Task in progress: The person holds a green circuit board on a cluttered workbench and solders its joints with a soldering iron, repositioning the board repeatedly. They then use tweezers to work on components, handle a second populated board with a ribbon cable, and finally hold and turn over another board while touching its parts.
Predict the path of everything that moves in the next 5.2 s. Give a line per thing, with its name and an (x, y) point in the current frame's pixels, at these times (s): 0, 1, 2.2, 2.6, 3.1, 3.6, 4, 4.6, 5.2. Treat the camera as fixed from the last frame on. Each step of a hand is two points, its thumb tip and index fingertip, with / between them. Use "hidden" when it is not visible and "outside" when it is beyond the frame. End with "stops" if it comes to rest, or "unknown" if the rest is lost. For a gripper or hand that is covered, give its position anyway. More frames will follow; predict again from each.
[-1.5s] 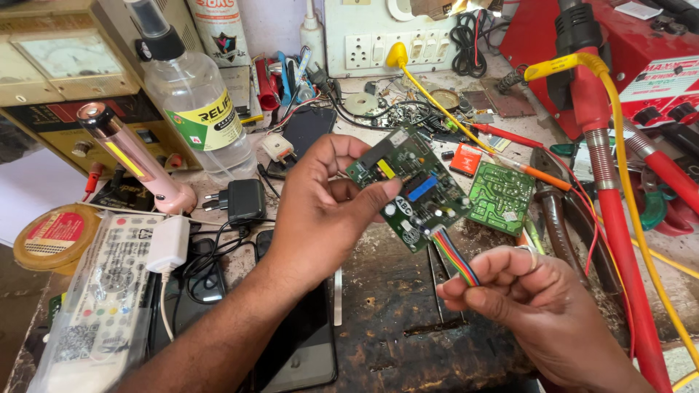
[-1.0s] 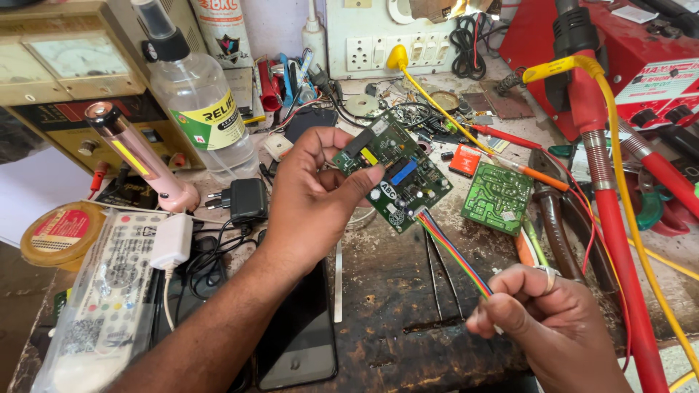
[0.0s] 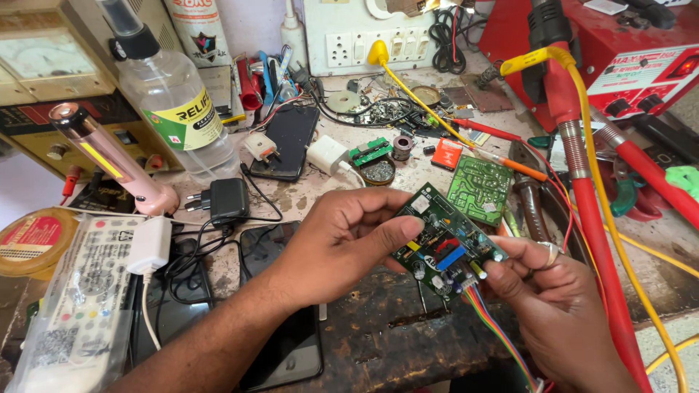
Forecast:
green circuit board with rainbow ribbon cable: (446, 242) (420, 254) (445, 261) (446, 227) (418, 232) (430, 222) (429, 221) (408, 209) (413, 184)
left hand: (411, 228)/(427, 216) (411, 209)/(411, 220) (433, 275)/(420, 234) (429, 276)/(427, 176) (411, 241)/(419, 164) (411, 256)/(423, 153) (393, 216)/(417, 150) (377, 189)/(389, 164) (375, 171)/(374, 151)
right hand: (493, 271)/(486, 247) (462, 271)/(461, 244) (465, 289)/(478, 266) (502, 262)/(505, 237) (468, 278)/(461, 264) (457, 279)/(457, 270) (452, 274)/(449, 265) (461, 269)/(451, 253) (511, 307)/(513, 291)

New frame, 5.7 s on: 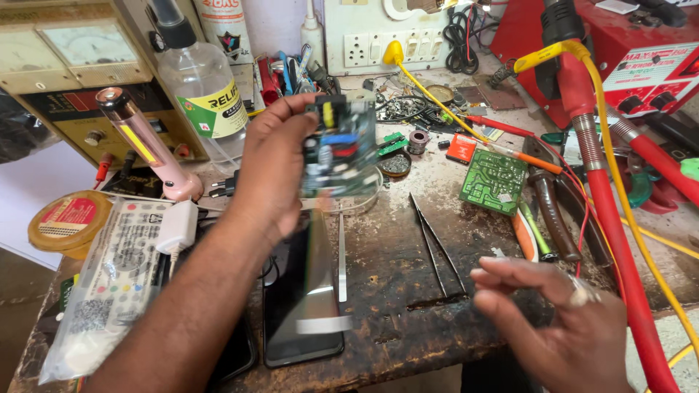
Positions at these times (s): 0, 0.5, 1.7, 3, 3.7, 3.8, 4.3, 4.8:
green circuit board with rainbow ribbon cable: (339, 147) (179, 117) hidden (209, 249) stops
brown circuit board with green solder side: (494, 181) (494, 181) (494, 181) (500, 177) (446, 183) (445, 178) (413, 167) (429, 171)
left hand: (314, 117)/(324, 101) (132, 64)/(148, 52) (316, 175)/(312, 150) (514, 223)/(481, 165) (405, 146)/(442, 164) (405, 146)/(442, 163) (397, 150)/(422, 161) (415, 154)/(424, 178)
right hand: (483, 298)/(494, 265) (490, 250)/(497, 234) (500, 250)/(504, 237) (531, 222)/(539, 220) (506, 169)/(487, 146) (496, 152)/(473, 136) (429, 163)/(426, 143) (439, 177)/(433, 139)

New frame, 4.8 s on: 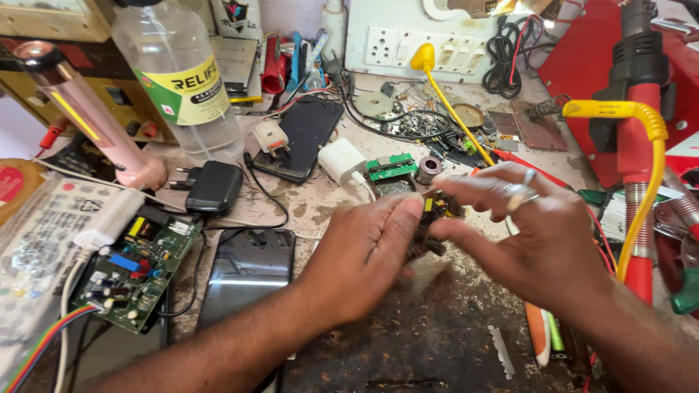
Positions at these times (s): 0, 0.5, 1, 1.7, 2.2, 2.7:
brown circuit board with green solder side: (428, 222) (429, 235) (431, 205) (428, 195) (437, 192) (444, 197)
left hand: (414, 200)/(422, 225) (416, 195)/(411, 230) (391, 180)/(429, 184) (393, 188)/(413, 153) (418, 216)/(416, 147) (414, 229)/(420, 152)
right hand: (439, 229)/(442, 183) (453, 218)/(459, 200) (532, 172)/(529, 168) (446, 230)/(464, 201) (461, 221)/(463, 208) (501, 187)/(503, 182)

